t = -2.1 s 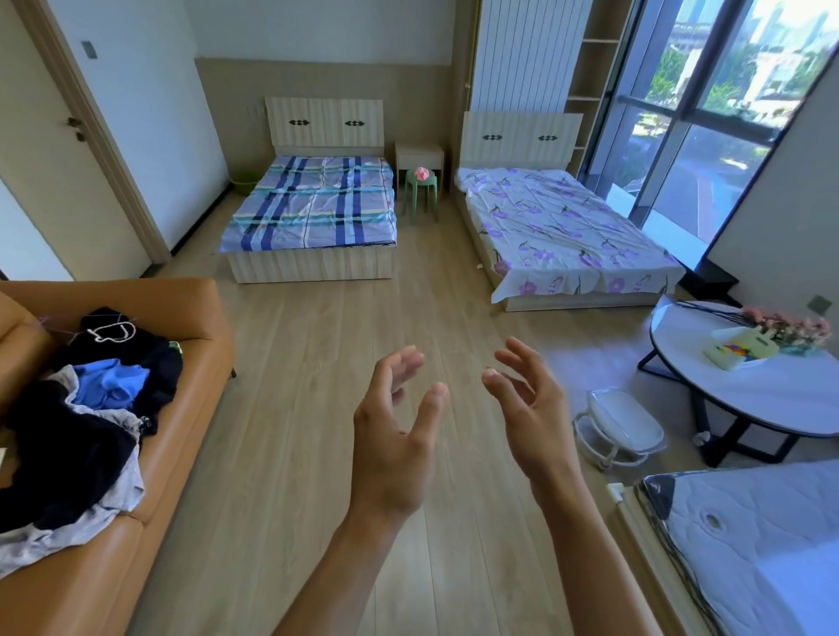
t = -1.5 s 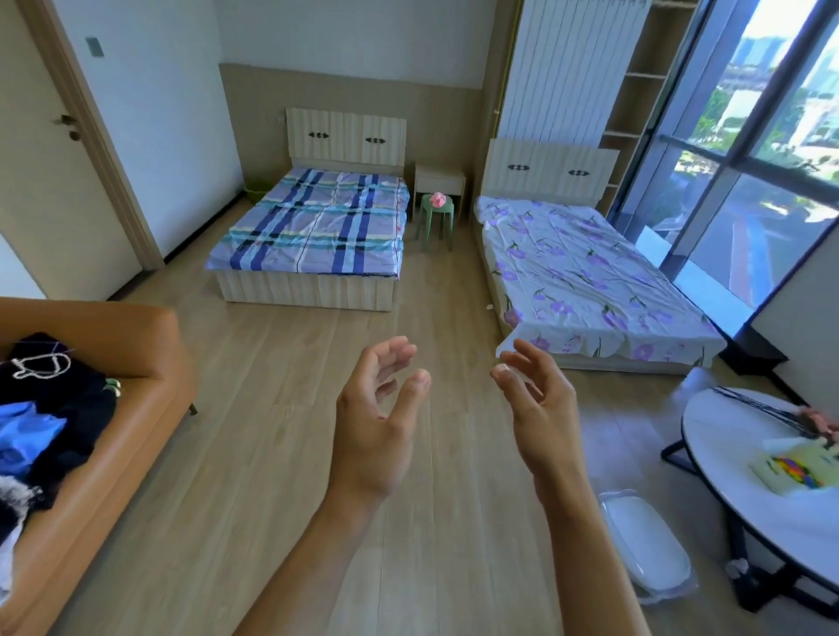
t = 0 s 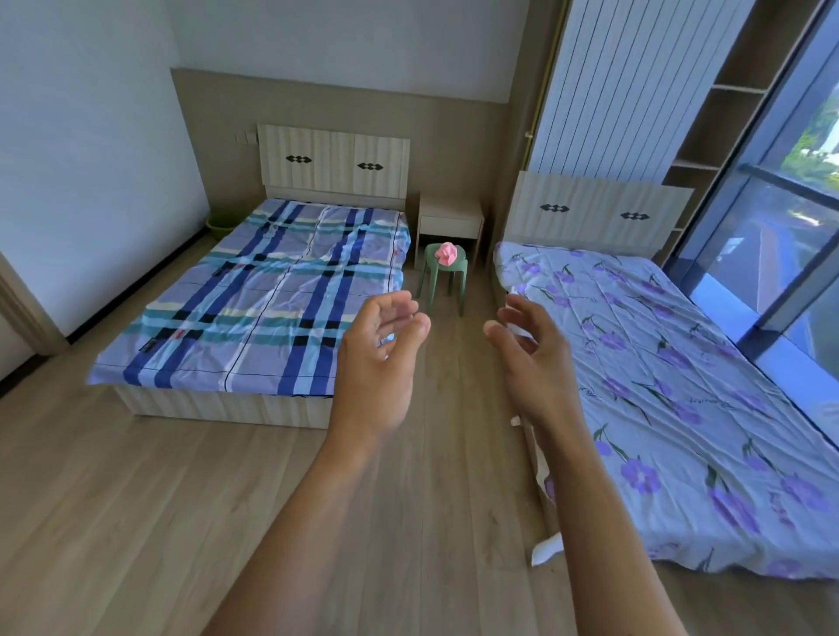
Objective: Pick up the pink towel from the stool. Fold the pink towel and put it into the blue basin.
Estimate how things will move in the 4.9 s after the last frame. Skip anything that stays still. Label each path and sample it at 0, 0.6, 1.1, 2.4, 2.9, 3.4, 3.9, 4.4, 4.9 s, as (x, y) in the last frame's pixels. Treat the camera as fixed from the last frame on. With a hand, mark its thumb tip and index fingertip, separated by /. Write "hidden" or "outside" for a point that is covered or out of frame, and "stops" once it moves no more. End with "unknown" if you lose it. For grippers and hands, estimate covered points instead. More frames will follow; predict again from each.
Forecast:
pink towel: (446, 253) (446, 253) (446, 253) (446, 253) (446, 253) (446, 253) (447, 248) (433, 215) (395, 176)
left hand: (422, 314)/(417, 299) (446, 202)/(445, 200) (469, 164)/(469, 164) (454, 169)/(450, 170) (446, 187)/(442, 188) (440, 202)/(436, 204) (436, 205)/(432, 207) (425, 180)/(421, 181) (404, 162)/(394, 160)
right hand: (489, 320)/(509, 290) (473, 220)/(479, 216) (489, 178)/(491, 176) (460, 187)/(461, 189) (449, 223)/(450, 226) (444, 248)/(443, 251) (443, 243)/(445, 246) (435, 197)/(431, 197) (407, 148)/(400, 147)

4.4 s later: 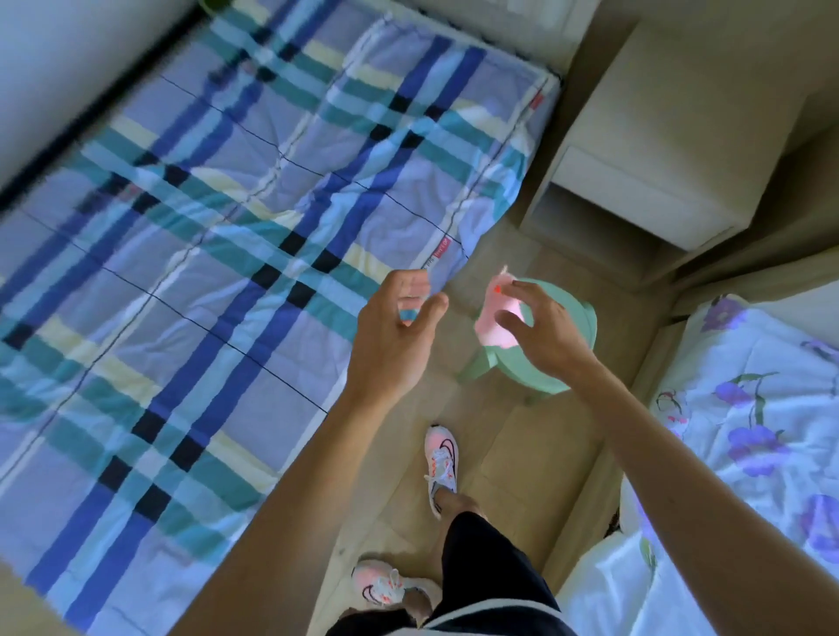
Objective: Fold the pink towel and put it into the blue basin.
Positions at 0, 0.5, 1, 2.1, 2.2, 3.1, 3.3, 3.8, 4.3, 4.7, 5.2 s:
pink towel: (497, 315) (155, 374) outside hidden hidden hidden hidden hidden hidden hidden hidden
left hand: (438, 294)/(429, 280) (64, 450)/(21, 393) unknown
right hand: (498, 311)/(500, 286) outside unknown

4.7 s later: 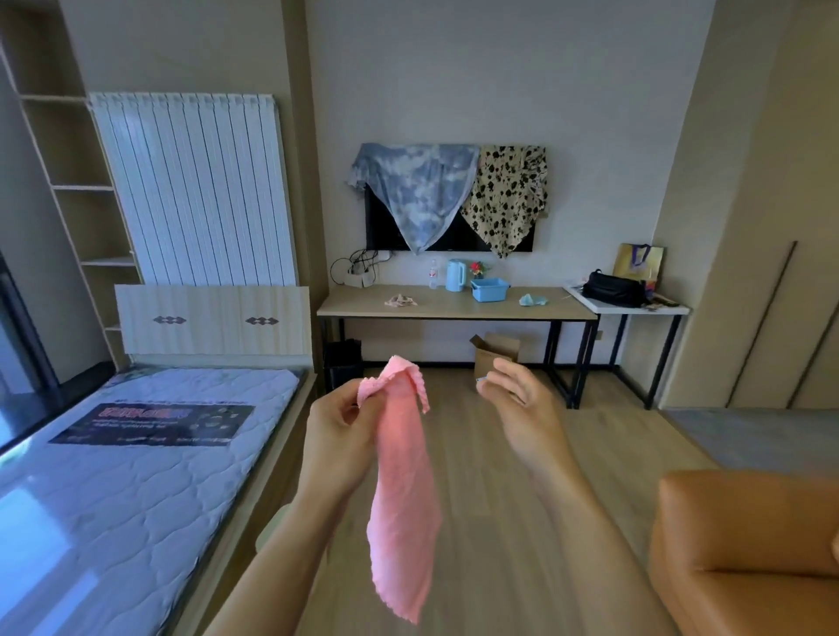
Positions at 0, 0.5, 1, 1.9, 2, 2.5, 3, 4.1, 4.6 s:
pink towel: (404, 485) (443, 353) (449, 304) (450, 270) (449, 267) (447, 261) (445, 253) (442, 257) (441, 277)
left hand: (382, 388)/(401, 403) (436, 312)/(445, 320) (445, 277)/(446, 285) (445, 257)/(445, 262) (445, 255)/(445, 259) (445, 252)/(448, 252) (442, 248)/(443, 249) (427, 254)/(427, 253) (429, 283)/(429, 281)
right hand: (481, 379)/(490, 356) (481, 317)/(487, 307) (471, 285)/(475, 281) (460, 259)/(461, 260) (460, 255)/(461, 256) (451, 252)/(451, 254) (448, 250)/(452, 248) (458, 249)/(457, 248) (461, 280)/(459, 279)

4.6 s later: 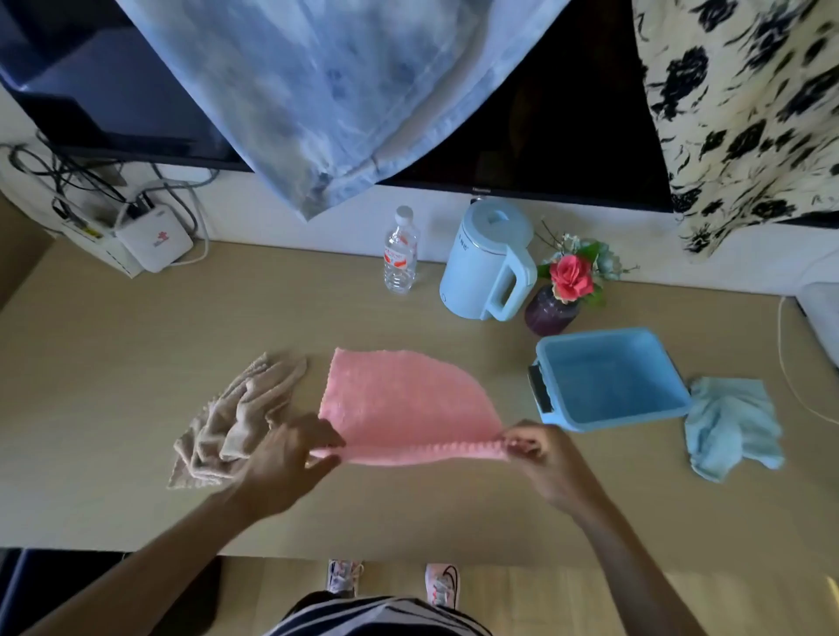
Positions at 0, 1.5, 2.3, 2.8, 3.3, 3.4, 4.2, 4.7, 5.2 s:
pink towel: (408, 408) (416, 455) (423, 441) (423, 428) (428, 449) (431, 448) (430, 439) (428, 442) (436, 442)
left hand: (337, 461)/(339, 449) (369, 441)/(371, 424) (373, 479)/(408, 461) (394, 500)/(405, 471) (408, 445)/(398, 452) (416, 459)/(405, 440) (396, 437)/(391, 408) (424, 458)/(415, 415) (440, 457)/(420, 403)
right hand: (500, 452)/(492, 446) (462, 437)/(464, 415) (454, 526)/(432, 486) (431, 485)/(434, 492) (444, 472)/(448, 457) (453, 451)/(462, 460) (458, 414)/(460, 416) (433, 446)/(451, 416) (435, 448)/(469, 425)

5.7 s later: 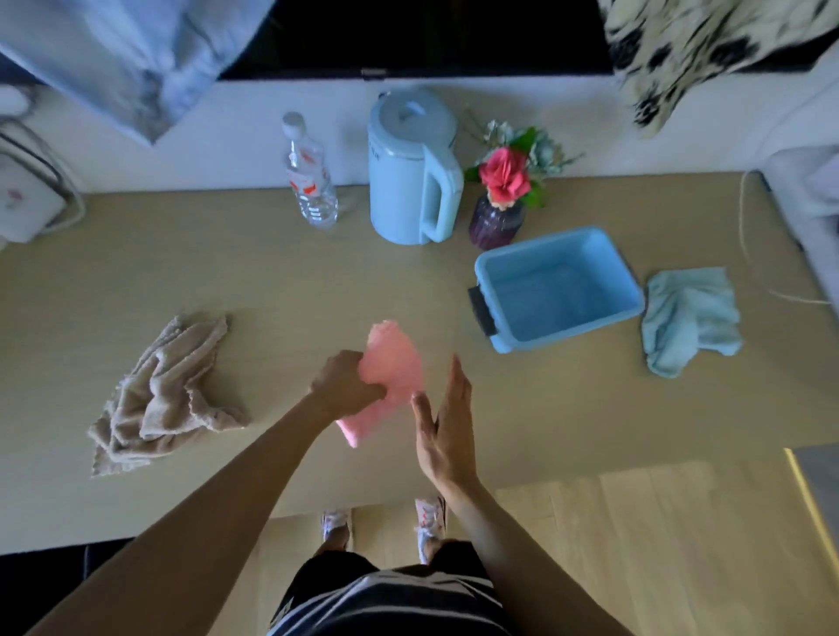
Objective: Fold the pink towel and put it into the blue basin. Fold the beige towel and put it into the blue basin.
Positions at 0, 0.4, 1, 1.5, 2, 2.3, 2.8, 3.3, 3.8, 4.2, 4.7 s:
pink towel: (388, 378) (453, 304) (578, 276) (555, 295) (555, 302) (544, 302) stops
beige towel: (161, 396) (161, 396) (161, 396) (161, 396) (161, 396) (161, 396) (161, 396) (161, 396) (171, 394) (193, 366) (324, 330)
left hand: (383, 391)/(375, 377) (456, 304)/(429, 276) (567, 293)/(554, 256) (551, 319)/(536, 282) (554, 320)/(541, 295) (551, 332)/(532, 293) (577, 283)/(556, 270) (370, 357)/(354, 354) (241, 414)/(202, 386) (190, 380)/(206, 372) (219, 311)/(217, 306)
right hand: (418, 388)/(455, 356) (474, 323)/(517, 272) (623, 280)/(594, 261) (588, 284)/(570, 260) (579, 295)/(560, 283) (562, 295)/(550, 289) (578, 280)/(576, 260) (405, 353)/(407, 334) (317, 391)/(322, 371) (303, 378)/(305, 350) (283, 299)/(300, 285)

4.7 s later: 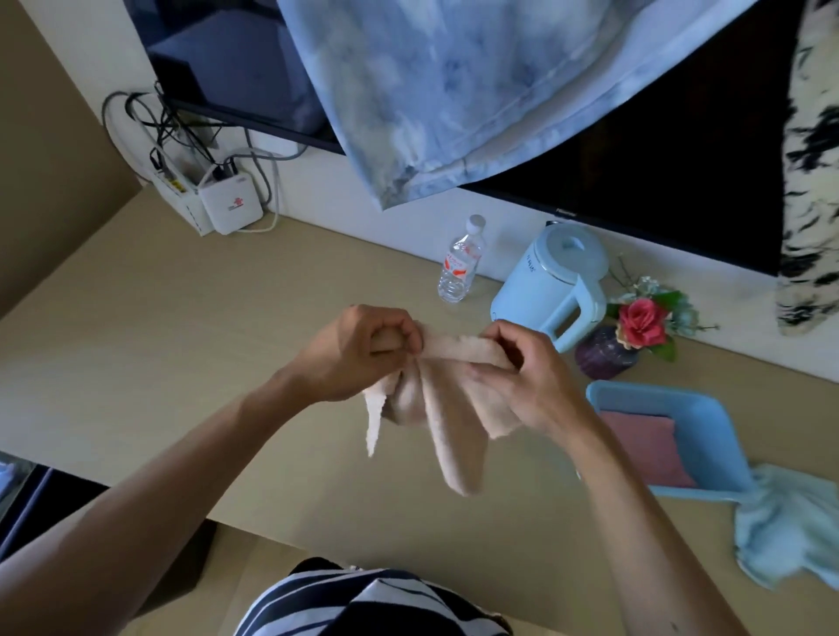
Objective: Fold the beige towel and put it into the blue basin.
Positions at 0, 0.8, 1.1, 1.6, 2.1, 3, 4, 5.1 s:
beige towel: (443, 396) (463, 363) (459, 329) (425, 405) (408, 477) (401, 473) (410, 472) (418, 437)
left hand: (402, 356)/(412, 355) (392, 292)/(382, 300) (378, 266)/(375, 257) (338, 437)/(346, 428) (355, 432)/(361, 424) (341, 430)/(338, 399) (397, 493)/(376, 427) (398, 511)/(410, 471)
right hand: (462, 368)/(481, 362) (546, 329)/(553, 326) (560, 318)/(573, 315) (492, 488)/(498, 476) (493, 488)/(501, 485) (491, 462)/(499, 429) (443, 508)/(468, 456) (432, 480)/(438, 493)

